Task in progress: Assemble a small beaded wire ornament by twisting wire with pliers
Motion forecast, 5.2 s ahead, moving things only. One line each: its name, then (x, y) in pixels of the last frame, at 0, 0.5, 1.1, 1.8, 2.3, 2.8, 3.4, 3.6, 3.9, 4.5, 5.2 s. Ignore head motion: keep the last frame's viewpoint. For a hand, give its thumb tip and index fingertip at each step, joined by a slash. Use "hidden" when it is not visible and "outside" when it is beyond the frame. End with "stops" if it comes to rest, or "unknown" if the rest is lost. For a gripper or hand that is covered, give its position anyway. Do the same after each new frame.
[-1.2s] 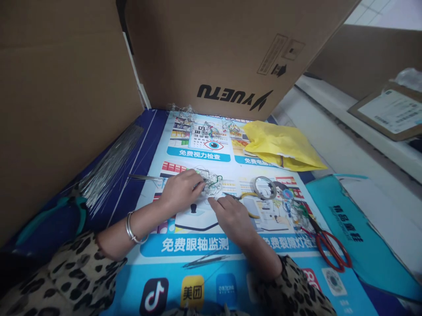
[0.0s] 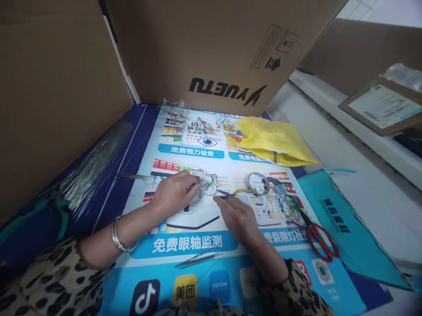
tangle of silver and green wire shapes: (208, 183) (208, 183) (208, 183) (206, 180) (210, 182) (214, 183) stops
right hand: (222, 205)/(214, 198) (220, 211)/(211, 202) (218, 198)/(213, 179) (211, 194)/(211, 191) (209, 194)/(210, 191) (217, 190)/(215, 192) (220, 189)/(215, 192) (221, 188)/(216, 192) (221, 189)/(216, 191) (221, 186)/(219, 187) (223, 186)/(221, 186)

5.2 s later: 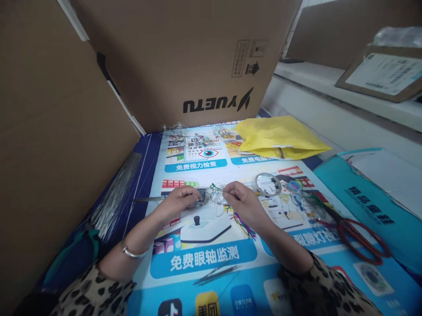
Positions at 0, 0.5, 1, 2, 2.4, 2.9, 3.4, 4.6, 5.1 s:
left hand: (199, 196)/(200, 201) (198, 197)/(201, 202) (198, 195)/(200, 198) (198, 193)/(201, 196) (197, 194)/(200, 195) (197, 193)/(199, 197) (198, 193)/(200, 197) (192, 186)/(192, 194) (192, 183)/(191, 192)

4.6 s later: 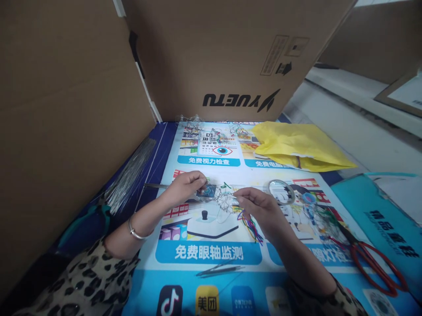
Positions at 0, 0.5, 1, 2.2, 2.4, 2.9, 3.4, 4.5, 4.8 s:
tangle of silver and green wire shapes: (224, 197) (224, 197) (223, 194) (221, 198) (222, 198) (219, 191) (221, 172) (225, 174) (225, 174)
left hand: (206, 180)/(205, 188) (208, 177)/(205, 186) (207, 177)/(205, 184) (209, 179)/(207, 184) (209, 180)/(207, 185) (206, 179)/(206, 182) (211, 165)/(212, 168) (216, 192)/(223, 195) (213, 194)/(224, 194)
right hand: (238, 198)/(235, 198) (237, 199)/(233, 198) (236, 199)/(232, 198) (232, 199)/(228, 199) (232, 199)/(228, 198) (230, 192)/(228, 192) (235, 175)/(229, 176) (223, 188)/(220, 188) (225, 187)/(223, 189)

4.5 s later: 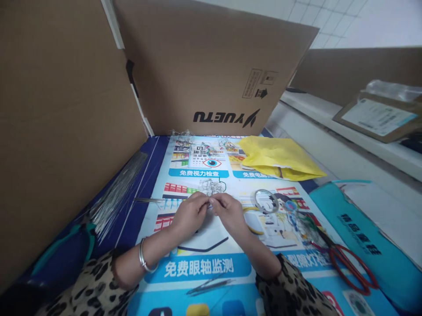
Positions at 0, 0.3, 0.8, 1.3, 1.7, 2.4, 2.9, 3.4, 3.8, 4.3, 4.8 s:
small silver wire ornament: (210, 205) (212, 203) (209, 199) (207, 195) (207, 195) (208, 196) (210, 198) (210, 201) stops
left hand: (205, 204)/(212, 206) (203, 206)/(214, 205) (205, 201)/(208, 203) (199, 192)/(200, 195) (201, 193)/(202, 196) (203, 195)/(203, 197) (203, 198)/(203, 201) (205, 202)/(208, 200) (206, 204)/(210, 202) (206, 205)/(208, 205) (203, 200)/(203, 202)

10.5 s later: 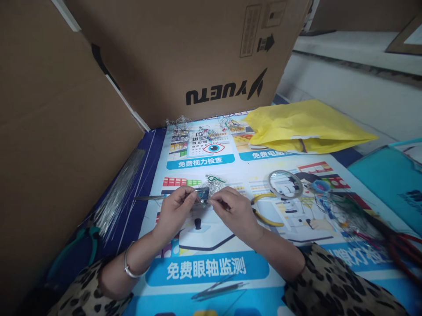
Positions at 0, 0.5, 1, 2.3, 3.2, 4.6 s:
left hand: (197, 194)/(197, 197) (197, 193)/(197, 199) (195, 192)/(197, 199) (196, 193)/(197, 198) (190, 197)/(188, 190) (190, 194)/(193, 194)

